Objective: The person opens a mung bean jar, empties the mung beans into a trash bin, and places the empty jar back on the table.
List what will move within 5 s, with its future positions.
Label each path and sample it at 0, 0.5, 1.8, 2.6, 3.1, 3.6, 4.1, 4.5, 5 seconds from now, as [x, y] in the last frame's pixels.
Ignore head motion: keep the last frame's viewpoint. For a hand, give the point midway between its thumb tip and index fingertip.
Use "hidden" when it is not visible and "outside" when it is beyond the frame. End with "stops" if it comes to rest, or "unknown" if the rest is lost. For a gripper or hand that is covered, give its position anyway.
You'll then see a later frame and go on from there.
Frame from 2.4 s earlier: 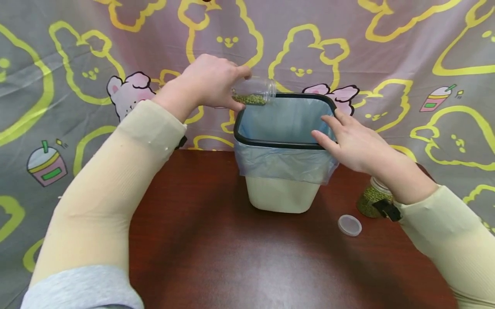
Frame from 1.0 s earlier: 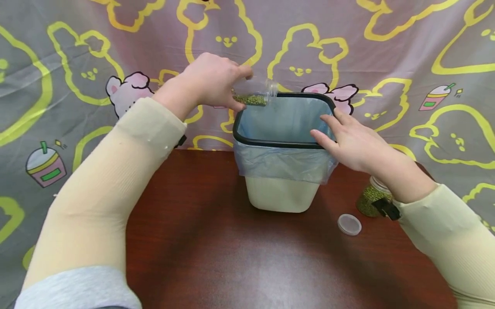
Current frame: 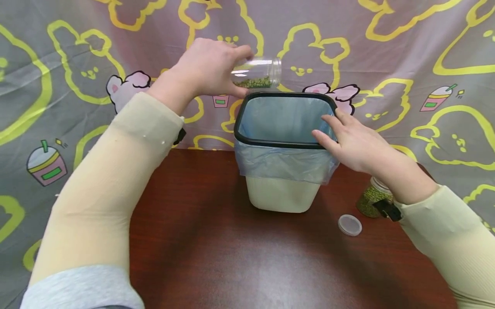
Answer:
small clear plastic jar: [255, 73] [254, 88] [254, 87] [253, 87] [253, 90] [254, 87] [256, 86] [255, 88] [254, 91]

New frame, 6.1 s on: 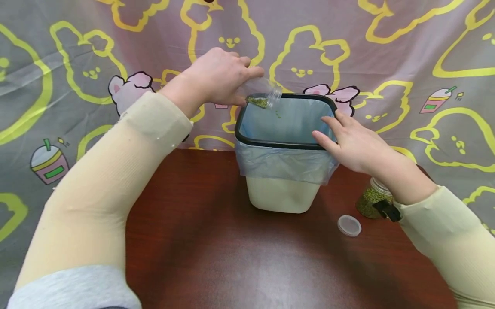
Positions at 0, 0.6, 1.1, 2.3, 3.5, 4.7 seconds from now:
small clear plastic jar: [258, 92] [258, 94] [260, 94] [263, 86] [259, 81] [242, 83]
left hand: [250, 87] [249, 88] [250, 91] [259, 76] [252, 71] [240, 81]

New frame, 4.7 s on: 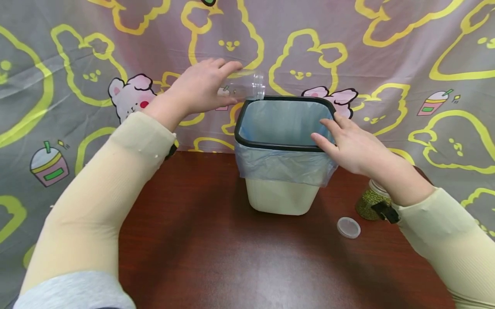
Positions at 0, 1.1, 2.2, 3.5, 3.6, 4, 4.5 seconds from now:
small clear plastic jar: [241, 86] [206, 85] [199, 168] [190, 198] stops
left hand: [239, 84] [213, 90] [203, 167] [195, 199] [194, 199] [192, 198] [184, 178]

